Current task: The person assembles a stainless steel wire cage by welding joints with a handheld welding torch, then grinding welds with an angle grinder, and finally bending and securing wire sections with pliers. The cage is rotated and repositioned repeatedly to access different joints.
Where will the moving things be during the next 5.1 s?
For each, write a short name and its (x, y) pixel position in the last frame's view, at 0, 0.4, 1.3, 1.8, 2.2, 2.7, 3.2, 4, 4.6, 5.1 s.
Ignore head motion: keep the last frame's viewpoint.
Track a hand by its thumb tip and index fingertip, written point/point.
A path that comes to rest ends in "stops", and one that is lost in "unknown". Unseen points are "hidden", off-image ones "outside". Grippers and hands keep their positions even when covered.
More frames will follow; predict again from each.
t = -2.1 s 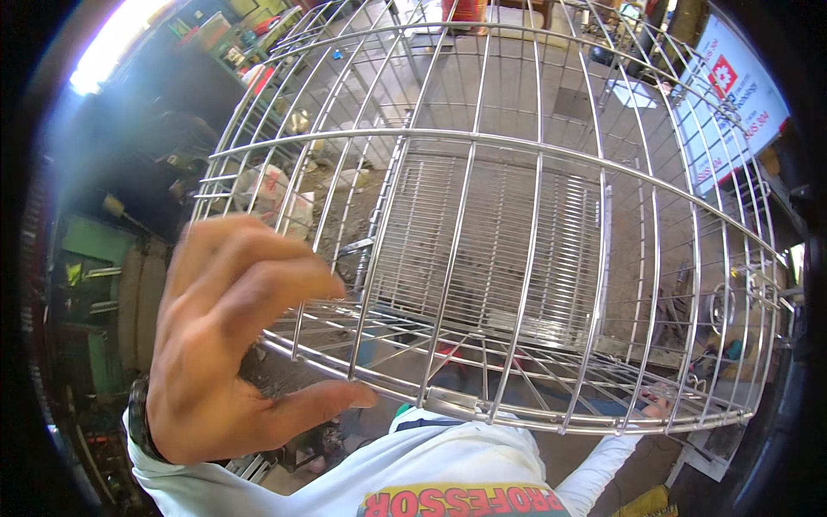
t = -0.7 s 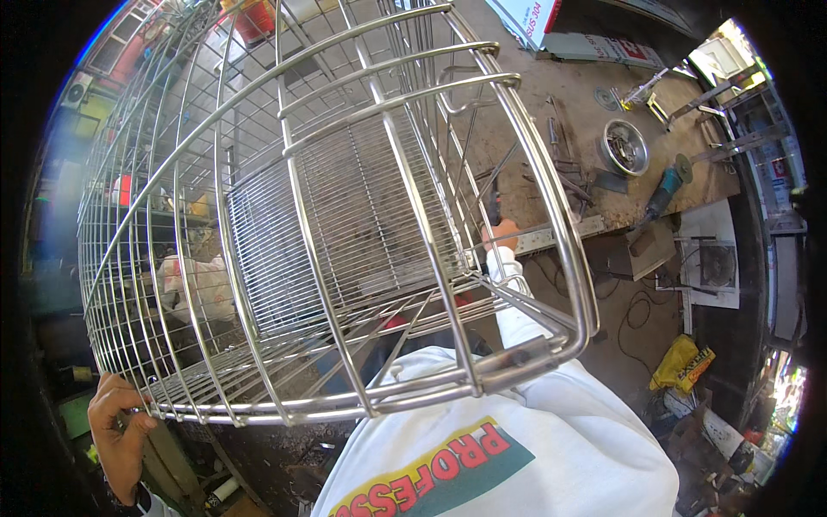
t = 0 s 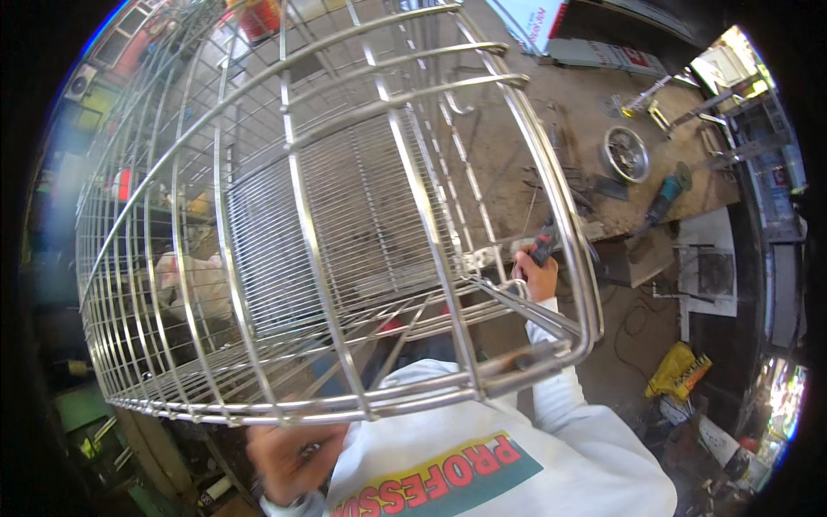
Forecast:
red and black TIG welding torch: (541, 248) (648, 356) (688, 253) (709, 347) (628, 488) outside hidden hidden (191, 423) (179, 437)
thin metal filler rod: (529, 213) (652, 292) (103, 471) (88, 393) (100, 390) (107, 387) (114, 385) (113, 386) (126, 367) hidden
left hand: (342, 447)/(333, 426) (582, 369)/(631, 349) (112, 461)/(100, 454) (122, 402)/(103, 390) (142, 415)/(127, 401) (137, 418)/(118, 407) (120, 414)/(102, 397) (116, 384)/(98, 379) (129, 376)/(107, 378) (132, 385)/(110, 392)
right hand: (513, 255)/(519, 250) (598, 356)/(606, 336) (685, 263)/(675, 233) (707, 386)/(723, 332) outside/(713, 467) unknown

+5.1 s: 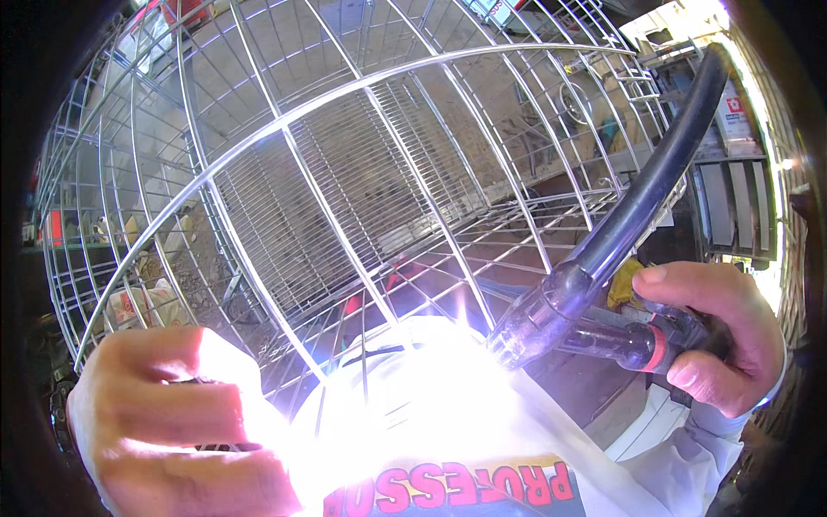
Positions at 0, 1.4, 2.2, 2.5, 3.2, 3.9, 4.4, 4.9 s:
red and black TIG welding torch: (618, 341) (587, 317) (644, 348) (640, 355) (612, 370) (726, 261) hidden hidden
thin metal filler rod: hidden (258, 424) (294, 480) (302, 489) (371, 470) (306, 475) (88, 438) hidden
left hand: (305, 465)/(322, 509) (268, 442)/(236, 486) outside outside outside outside/(206, 481) unknown
right hand: (675, 394)/(648, 269) (656, 369)/(627, 239) (709, 394)/(684, 242) (699, 399)/(678, 253) (675, 404)/(659, 283) (726, 325)/(706, 230) (711, 263)/(685, 230) unknown

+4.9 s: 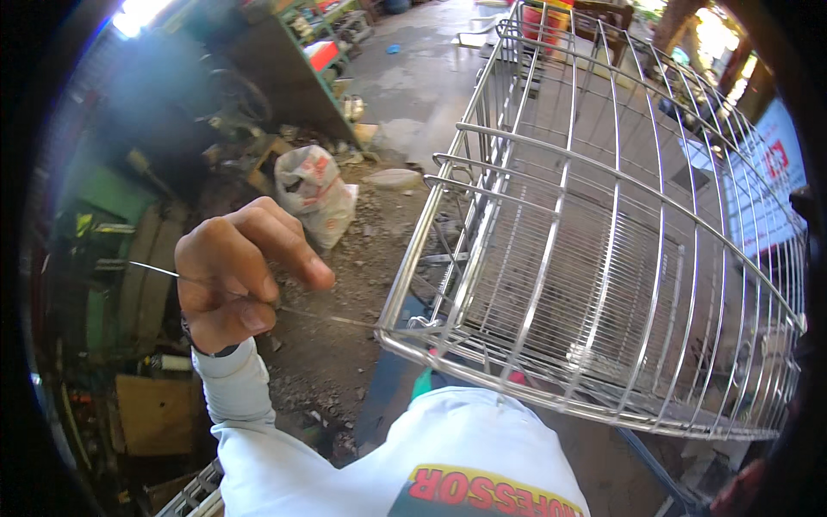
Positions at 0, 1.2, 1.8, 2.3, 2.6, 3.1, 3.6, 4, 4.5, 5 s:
red and black TIG welding torch: hidden outside (615, 515) (608, 516) outside outside outside outside outside outside
thin metal filler rod: (252, 300) (478, 385) (468, 399) (454, 355) (469, 331) (485, 305) (477, 281) (499, 296) (497, 291) (496, 284)
left hand: (272, 323)/(263, 292) (494, 404)/(513, 389) (525, 379)/(519, 404) (496, 368)/(493, 337) (495, 313)/(513, 277) (504, 347)/(529, 336) (510, 324)/(514, 326) (521, 324)/(530, 326) (527, 323)/(536, 321) (524, 310)/(531, 311)

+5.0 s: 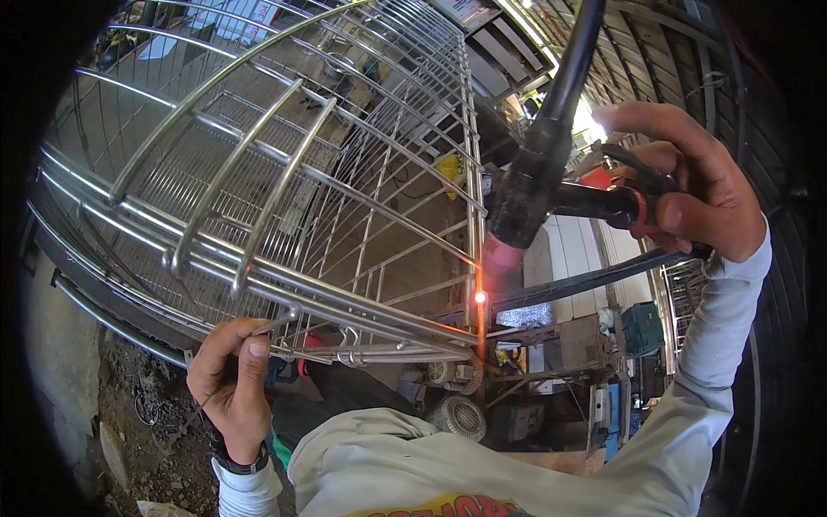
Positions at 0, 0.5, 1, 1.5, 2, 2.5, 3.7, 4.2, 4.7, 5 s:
red and black TIG welding torch: (605, 206) (604, 223) (605, 212) (610, 220) (609, 203) (610, 216) (599, 171) (507, 209) (470, 202) (406, 224)
thin metal filler rod: (225, 381) (214, 380) (218, 378) (226, 380) (226, 376) (227, 384) (210, 361) (195, 431) (468, 385) (401, 289)
left hand: (258, 336)/(256, 322) (254, 338)/(253, 328) (260, 334)/(261, 325) (267, 336)/(268, 326) (265, 334)/(264, 327) (273, 334)/(268, 326) (241, 349)/(235, 343) (201, 448)/(206, 438) (417, 342)/(417, 334) (405, 276)/(400, 282)
right hand: (658, 207)/(605, 113) (659, 228)/(600, 132) (660, 223)/(603, 135) (664, 235)/(611, 151) (666, 212)/(609, 121) (665, 239)/(607, 148) (628, 180)/(602, 142) (512, 214)/(502, 205) (475, 198)/(471, 195) (422, 215)/(419, 213)

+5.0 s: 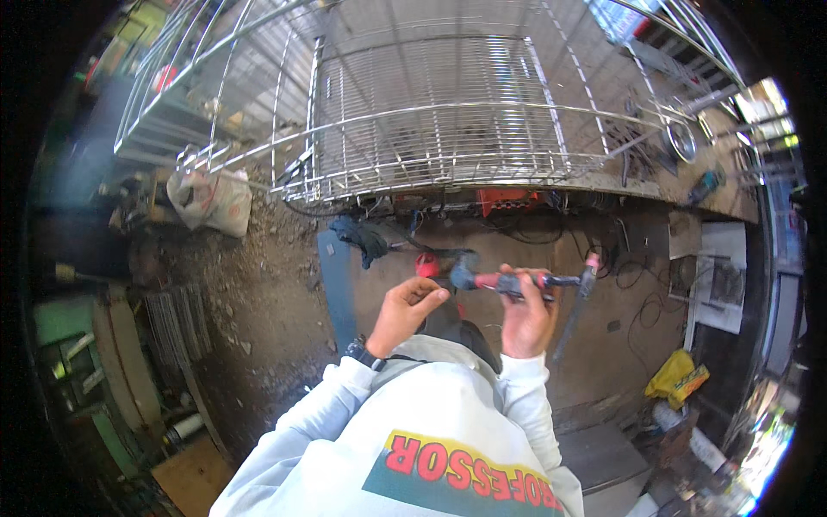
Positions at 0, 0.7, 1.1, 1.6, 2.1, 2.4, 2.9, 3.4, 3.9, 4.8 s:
red and black TIG welding torch: (527, 280) (387, 234) (373, 239) (378, 233) stops
thin metal filler rod: (424, 292) (447, 280) (556, 234) (613, 186) hidden hidden hidden hidden hidden hidden
dark locking pliers: hidden hidden (624, 158) (624, 158) (630, 152) (622, 169) (657, 220) (615, 222) (543, 106) (572, 220)
left hand: (439, 289)/(438, 292) (360, 222)/(363, 227) (369, 226)/(386, 226) (612, 197)/(604, 188) (603, 244)/(585, 237) (580, 233)/(566, 225) (557, 234)/(551, 225) (632, 230)/(635, 210) (562, 102)/(588, 109) (450, 144)/(499, 196)
right hand: (529, 277)/(532, 274) (451, 270)/(442, 277) (555, 230)/(547, 232) (613, 189)/(606, 191) (626, 169)/(641, 155) (614, 167)/(624, 169) (648, 239)/(657, 244) (602, 328)/(612, 217) (539, 292)/(549, 182) (428, 330)/(517, 214)

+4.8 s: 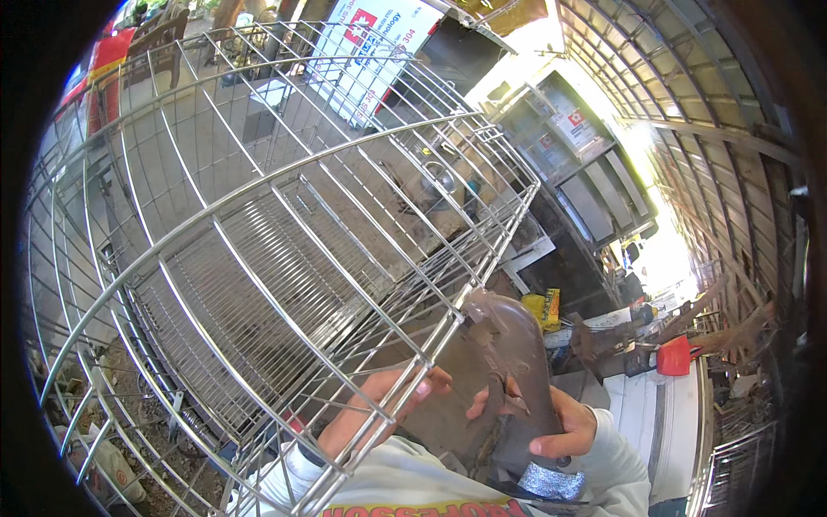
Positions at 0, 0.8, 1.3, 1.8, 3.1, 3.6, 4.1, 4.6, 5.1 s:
dark locking pliers: (521, 368) (555, 345) (557, 338) (532, 297) outside outside outside outside outside
left hand: (426, 379)/(447, 376) (418, 377)/(433, 378) (393, 383)/(405, 386) (427, 414)/(425, 405) outside/(365, 496) (298, 497)/(344, 493) (212, 491)/(208, 465) (253, 499)/(203, 431) (262, 510)/(203, 447)
right hand: (531, 451)/(487, 383) (621, 427)/(574, 403) (638, 413)/(592, 399) (639, 389)/(594, 367) outside unknown

